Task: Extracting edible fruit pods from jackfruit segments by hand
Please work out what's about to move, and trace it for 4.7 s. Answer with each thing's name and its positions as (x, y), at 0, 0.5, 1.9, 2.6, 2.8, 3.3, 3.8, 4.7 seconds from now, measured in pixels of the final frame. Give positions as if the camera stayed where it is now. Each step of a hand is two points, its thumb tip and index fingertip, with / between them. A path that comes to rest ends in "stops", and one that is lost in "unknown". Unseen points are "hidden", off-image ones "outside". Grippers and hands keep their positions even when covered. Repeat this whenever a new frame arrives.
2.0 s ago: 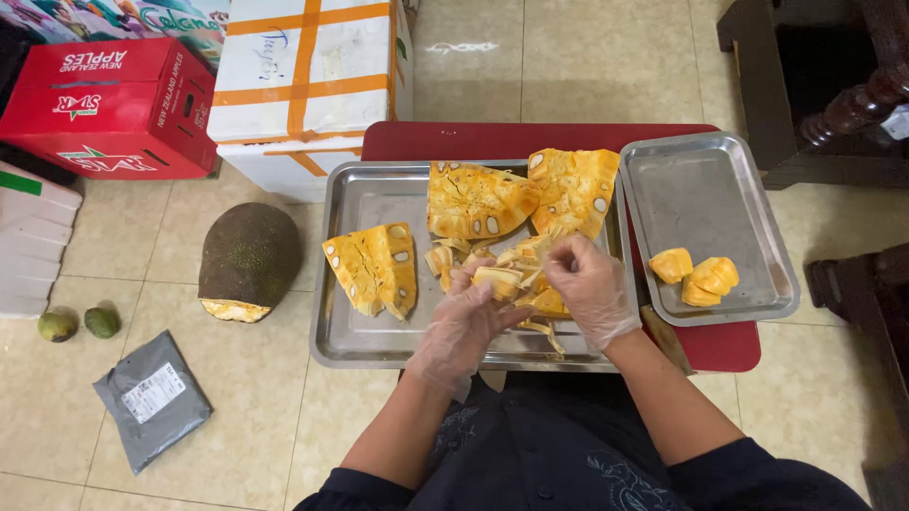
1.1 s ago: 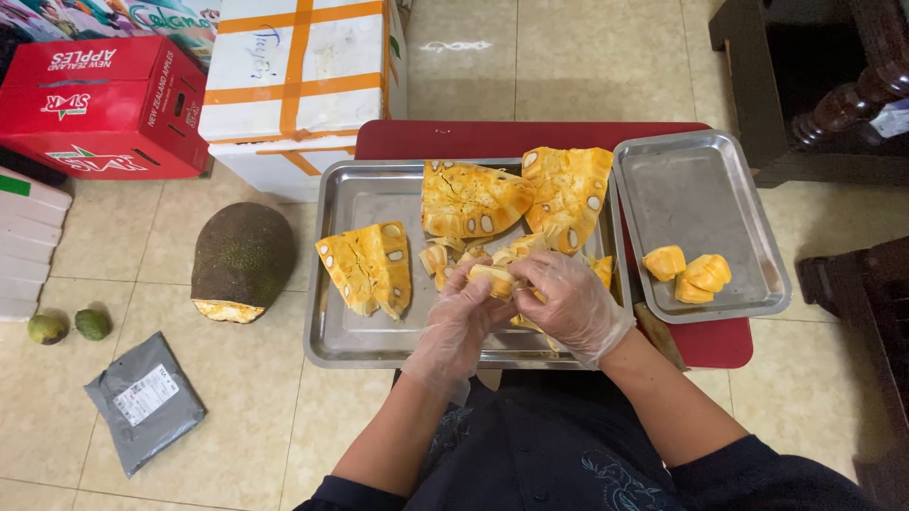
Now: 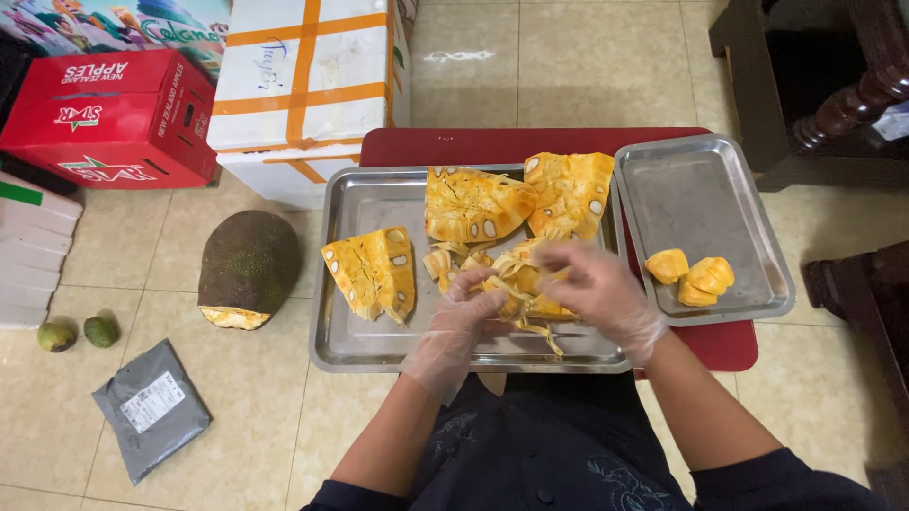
left hand: (504, 300)/(493, 275) (523, 306)/(508, 281) (500, 306)/(499, 274) (513, 319)/(514, 282) (521, 312)/(512, 282) (514, 306)/(509, 280) (486, 287)/(482, 261) (479, 292)/(473, 272)
right hand: (536, 288)/(531, 251) (517, 294)/(498, 262) (518, 294)/(518, 287) (521, 297)/(524, 295) (521, 301)/(525, 300) (528, 289)/(528, 286) (540, 280)/(540, 276) (527, 292)/(512, 275)

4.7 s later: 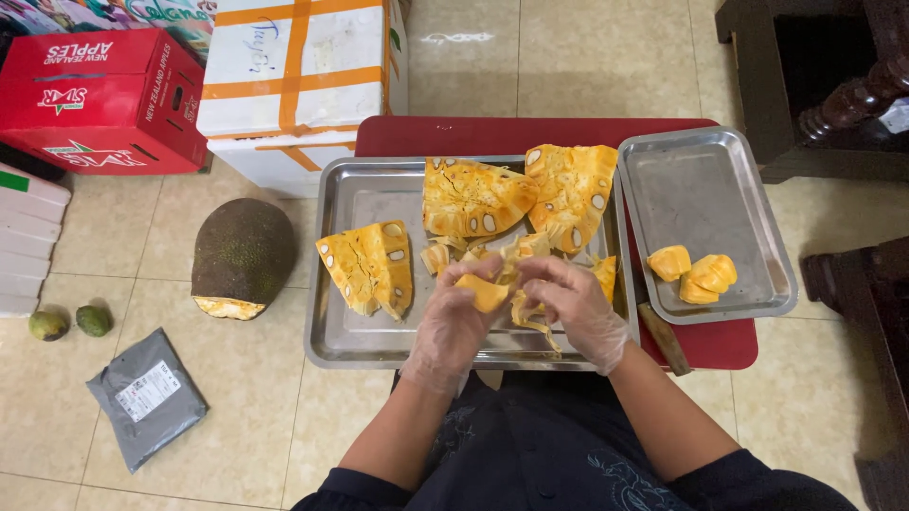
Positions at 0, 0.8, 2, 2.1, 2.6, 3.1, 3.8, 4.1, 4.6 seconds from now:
yellow jackfruit pod: (481, 292) (501, 280) (500, 279) (499, 281) (503, 287) (487, 281) (450, 271) (455, 269) (462, 266)
left hand: (478, 288)/(472, 267) (505, 296)/(497, 256) (508, 292)/(488, 264) (510, 295)/(490, 264) (527, 301)/(510, 269) (496, 300)/(466, 237) (463, 293)/(432, 250) (467, 291)/(440, 248) (468, 279)/(452, 252)
right hand: (528, 289)/(512, 271) (522, 291)/(523, 279) (526, 279)/(528, 260) (537, 274)/(533, 257) (511, 285)/(516, 268) (538, 268)/(539, 248) (520, 285)/(522, 278) (503, 312)/(479, 285) (535, 289)/(532, 253)

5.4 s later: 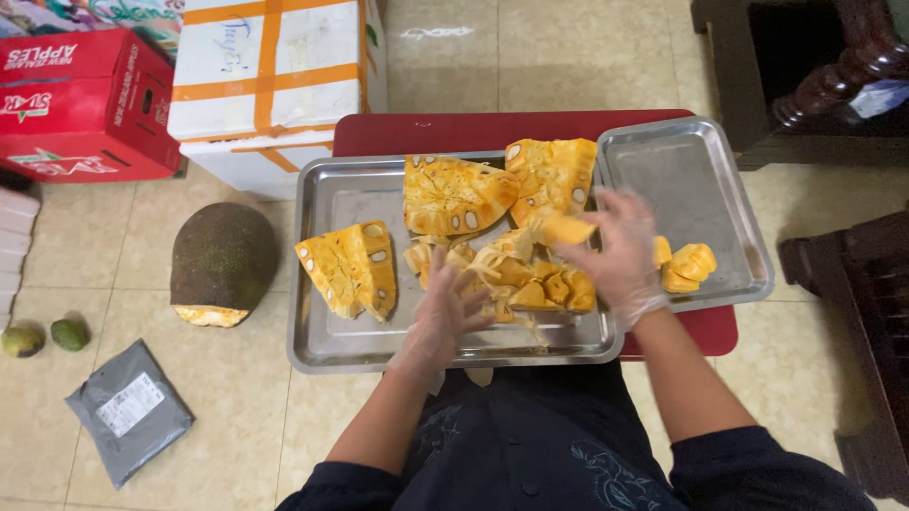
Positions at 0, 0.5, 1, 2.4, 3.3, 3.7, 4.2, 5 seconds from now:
yellow jackfruit pod: (567, 230) (677, 236) (691, 235) stops
yellow jackfruit pod: (418, 257) (418, 257) (418, 257) hidden (474, 266) (474, 268) (476, 271) (474, 284)
left hand: (450, 259)/(439, 246) (446, 282)/(424, 257) (462, 278)/(447, 258) (428, 251)/(424, 256) (457, 250)/(484, 246) (467, 262)/(471, 249) (471, 268)/(470, 251) (469, 275)/(470, 263)
right hand: (547, 249)/(579, 220) (659, 251)/(701, 216) (529, 273)/(541, 264) (564, 286)/(574, 277) (487, 261)/(477, 245) (483, 268)/(489, 263) (487, 276)/(489, 269) (485, 272)/(493, 276)

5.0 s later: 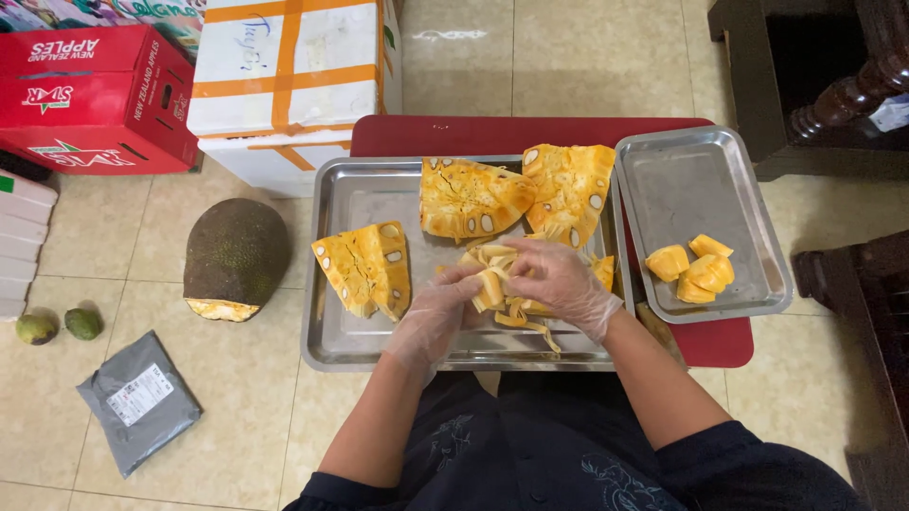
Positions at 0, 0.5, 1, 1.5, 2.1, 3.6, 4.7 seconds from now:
yellow jackfruit pod: (489, 288) (480, 288) (475, 273) (484, 277) (491, 286) (495, 290) (496, 298)
left hand: (484, 280)/(484, 267) (473, 290)/(466, 244) (466, 274)/(461, 259) (477, 268)/(469, 261) (484, 272)/(475, 273) (498, 312)/(494, 267) (510, 313)/(495, 240)
right hand: (501, 277)/(509, 281) (508, 266)/(513, 264) (499, 276)/(500, 273) (496, 286)/(501, 284) (503, 293)/(513, 294) (510, 299)/(503, 279) (509, 299)/(506, 285)

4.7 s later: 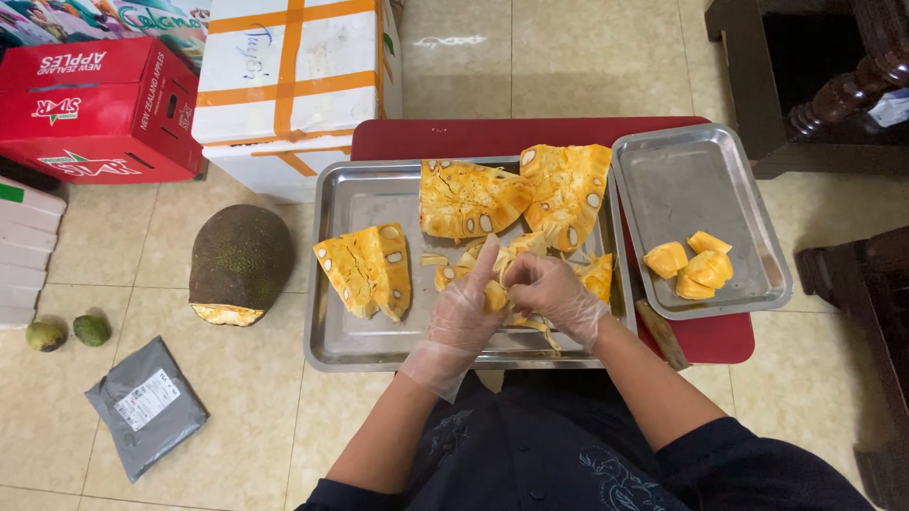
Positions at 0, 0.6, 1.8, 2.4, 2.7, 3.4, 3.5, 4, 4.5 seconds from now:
yellow jackfruit pod: (494, 295) (495, 288) (492, 280) (493, 274) (494, 275) (503, 275) (504, 275) (509, 280) (496, 271)
left hand: (508, 311)/(492, 238) (508, 307)/(490, 232) (490, 276)/(485, 261) (480, 275)/(488, 251) (481, 271)/(484, 256) (456, 272)/(471, 240) (474, 276)/(477, 239) (511, 288)/(513, 261) (489, 266)/(482, 257)
right hand: (506, 296)/(504, 283) (503, 291)/(500, 273) (499, 256)/(515, 267) (513, 273)/(511, 266) (504, 281)/(508, 271) (535, 272)/(529, 272) (535, 274)/(530, 271) (551, 272)/(542, 271) (502, 288)/(512, 277)

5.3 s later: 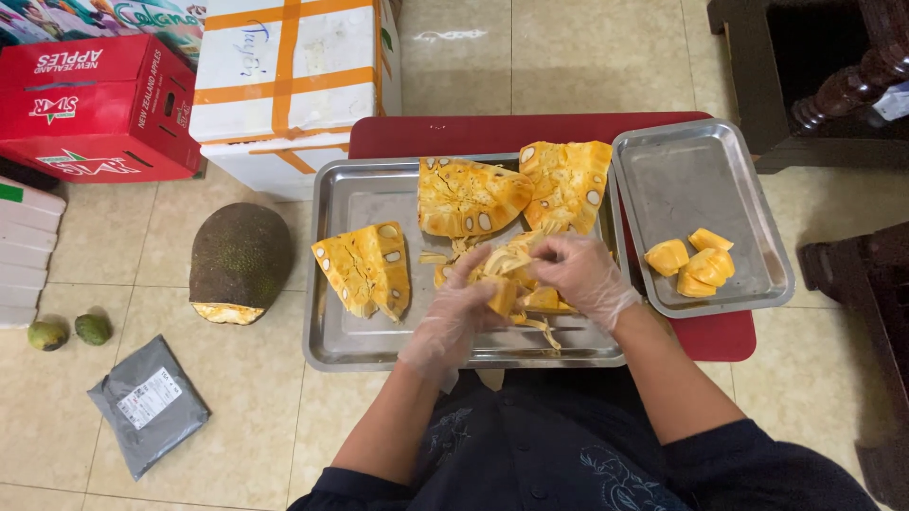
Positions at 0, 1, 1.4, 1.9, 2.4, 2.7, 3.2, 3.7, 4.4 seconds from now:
yellow jackfruit pod: (500, 294) (481, 261) hidden hidden hidden (683, 223) (688, 226) stops
fibrous yellow jackfruit pod: (442, 274) (442, 274) (442, 274) (442, 274) (442, 274) (442, 274) (442, 274) (453, 275) (462, 286)
left hand: (504, 286)/(493, 248) (478, 268)/(455, 243) (487, 259)/(462, 233) (494, 266)/(473, 241) (485, 276)/(485, 243) (469, 245)/(477, 240) (412, 264)/(402, 245) (456, 277)/(444, 248) (455, 273)/(466, 273)
right hand: (526, 267)/(527, 262) (491, 280)/(497, 271) (483, 284)/(456, 237) (601, 257)/(605, 203) (526, 251)/(523, 231) (681, 241)/(683, 203) (643, 225)/(653, 194) (610, 254)/(613, 229) (549, 249)/(539, 230)

